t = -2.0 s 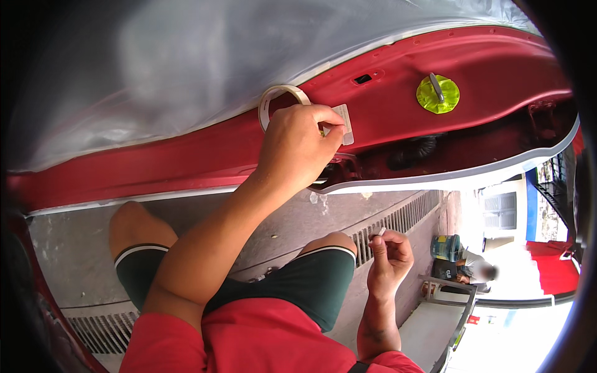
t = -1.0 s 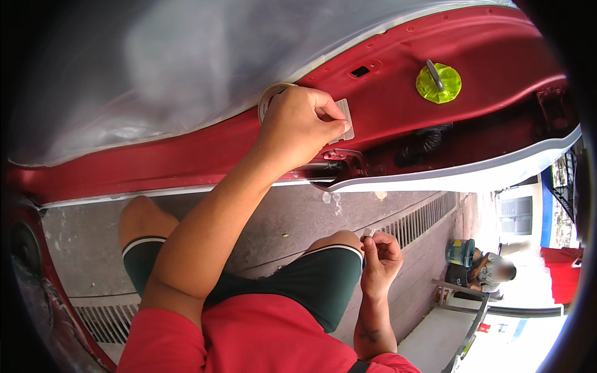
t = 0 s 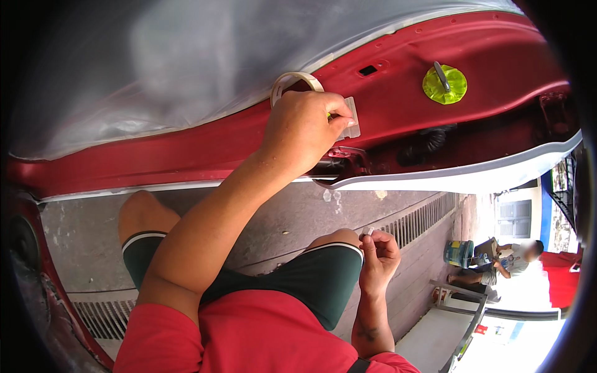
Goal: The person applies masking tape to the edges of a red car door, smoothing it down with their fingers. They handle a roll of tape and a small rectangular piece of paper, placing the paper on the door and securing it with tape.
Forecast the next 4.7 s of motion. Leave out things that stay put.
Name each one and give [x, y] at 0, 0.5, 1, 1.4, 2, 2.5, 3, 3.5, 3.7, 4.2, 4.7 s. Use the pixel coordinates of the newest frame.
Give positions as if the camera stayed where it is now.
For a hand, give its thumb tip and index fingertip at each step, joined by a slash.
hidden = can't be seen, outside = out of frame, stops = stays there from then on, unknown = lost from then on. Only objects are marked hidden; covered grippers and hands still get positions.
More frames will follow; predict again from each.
roll of cream masking tape: [296, 85] [288, 88] [283, 91] [284, 86] [302, 138] [290, 141] [291, 139] [292, 139] stops
small razor blade: [368, 231] [366, 229] [364, 232] [362, 233] [392, 226] [363, 137] [343, 131] stops
left hand: [349, 122]/[343, 118] [338, 125]/[334, 121] [331, 128]/[329, 124] [328, 125]/[326, 121] [348, 179]/[359, 131] [323, 171]/[341, 136] [317, 166]/[347, 141] [317, 168]/[348, 141] [317, 168]/[348, 141] [319, 170]/[351, 140] [323, 172]/[350, 140]
right hand: [365, 237]/[369, 234] [364, 236]/[367, 232] [362, 237]/[365, 234] [361, 238]/[364, 235] [399, 231]/[402, 228] [375, 150]/[369, 135] [356, 141]/[347, 129] [357, 141]/[348, 128] [357, 142]/[348, 129] [360, 143]/[350, 129] [360, 138]/[350, 125]

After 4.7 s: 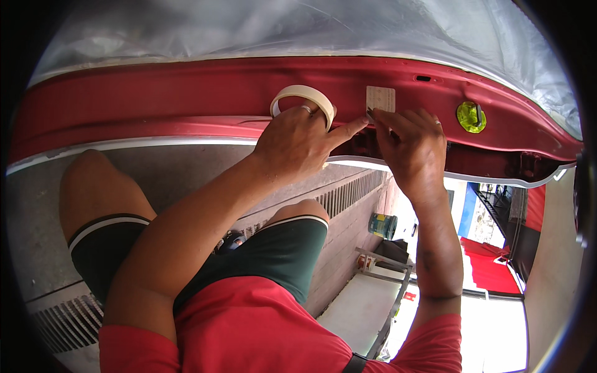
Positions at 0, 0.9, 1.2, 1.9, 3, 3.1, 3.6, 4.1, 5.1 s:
right hand: [384, 125]/[381, 112] [384, 123]/[378, 112] [395, 120]/[380, 110] stops

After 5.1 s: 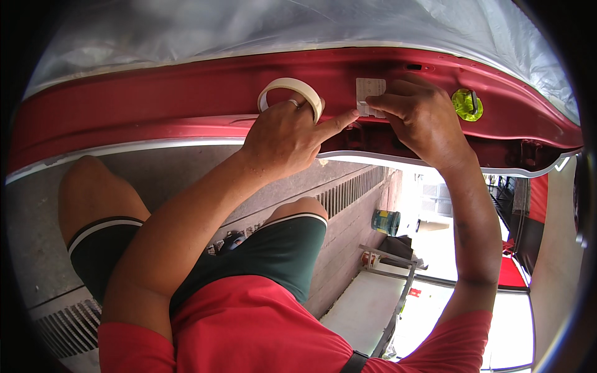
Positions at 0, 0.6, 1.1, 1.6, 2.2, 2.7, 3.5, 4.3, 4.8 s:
roll of cream masking tape: [290, 94] [289, 95] [290, 95] [289, 95] [290, 95] [288, 95] [289, 95] [304, 91] [301, 85]
small razor blade: [364, 107] [368, 107] [369, 107] [373, 108] [376, 109] [378, 109] [382, 109] [393, 105] [381, 113]
left hand: [309, 134]/[360, 112] [311, 136]/[360, 113] [308, 134]/[360, 112] [307, 133]/[359, 112] [308, 133]/[360, 112] [307, 134]/[359, 112] [307, 134]/[359, 113] [367, 124]/[374, 112] [368, 125]/[369, 111]
right hand: [390, 112]/[375, 105] [392, 111]/[378, 102] [394, 113]/[378, 102] [397, 114]/[382, 103] [398, 113]/[384, 103] [402, 111]/[387, 104] [410, 114]/[391, 104] [403, 113]/[398, 98] [392, 120]/[386, 109]

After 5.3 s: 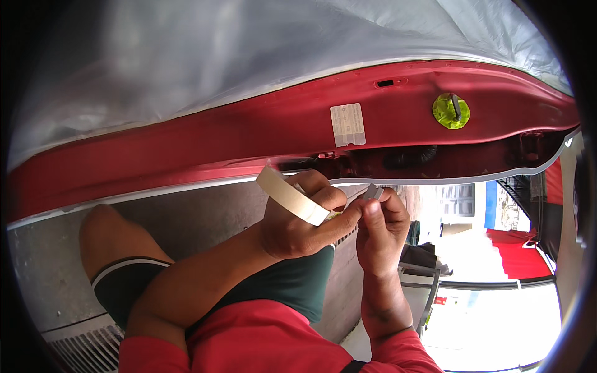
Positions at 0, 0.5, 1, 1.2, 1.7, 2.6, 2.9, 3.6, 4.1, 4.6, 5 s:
roll of cream masking tape: [293, 197] [286, 150] [280, 157] [282, 154] [280, 150] [282, 147] stops
small razor blade: [372, 193] [422, 138] [352, 131] [349, 133] [345, 137] [344, 137] [344, 137] [345, 138] [349, 138] [351, 136] [355, 136]
left hand: [352, 209]/[364, 206] [348, 155]/[353, 140] [342, 154]/[341, 142] [343, 154]/[341, 142] stops
right hand: [372, 201]/[365, 199] [414, 148]/[425, 125] [372, 134]/[360, 123] [371, 137]/[358, 127] [367, 141]/[357, 130] [363, 140]/[355, 130] [364, 139]/[354, 130] [370, 139]/[353, 130] [374, 141]/[358, 132] [378, 141]/[361, 131] [379, 141]/[363, 130]

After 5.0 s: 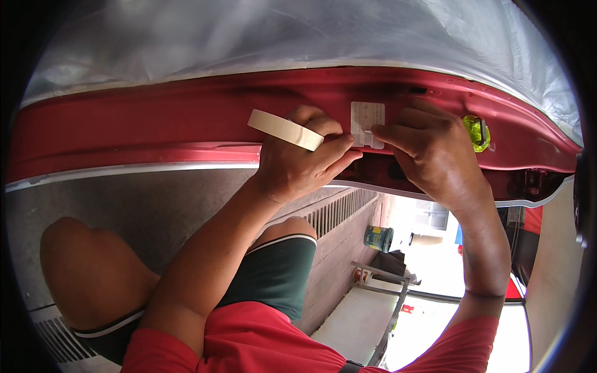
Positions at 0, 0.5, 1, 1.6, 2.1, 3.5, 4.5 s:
small razor blade: [370, 137] [372, 137] [375, 138] [380, 138] [381, 139] [385, 138] [382, 132]
right hand: [394, 148]/[381, 132] [399, 144]/[382, 131] [401, 146]/[385, 132] [403, 148]/[391, 135] [404, 149]/[393, 136] [408, 150]/[395, 136] [405, 135]/[394, 126]

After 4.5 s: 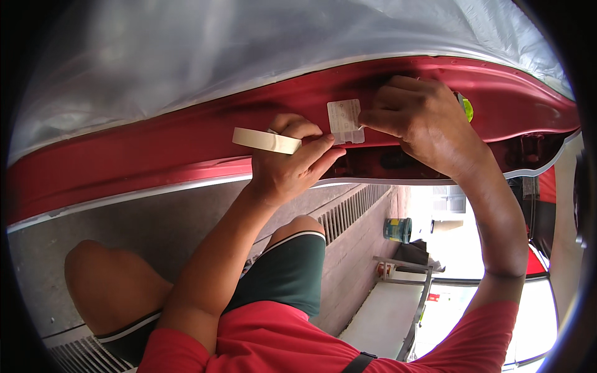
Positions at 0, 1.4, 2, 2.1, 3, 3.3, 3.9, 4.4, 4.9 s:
roll of cream masking tape: [267, 141] [268, 116] [283, 113] [281, 116] [273, 121] [242, 134] [268, 120] [259, 121] [267, 117]
small razor blade: [362, 127] [320, 257] [268, 248] [270, 245] [264, 235] stops
small strip of masking tape: [349, 137] [349, 137] hidden hidden [333, 125] [306, 129] [325, 147] hidden hidden
left hand: [335, 153]/[329, 142] [337, 138]/[336, 126] [332, 134]/[333, 128] [328, 130]/[329, 126] [320, 127]/[320, 123] [289, 131]/[287, 128] [308, 135]/[325, 133] [294, 137]/[286, 152] [319, 135]/[318, 126]
right hand: [386, 126]/[373, 119] [327, 257]/[326, 254] [271, 246]/[271, 243] [272, 244]/[272, 241] [268, 237]/[269, 234] [267, 237]/[268, 235] [263, 238]/[264, 235] stops

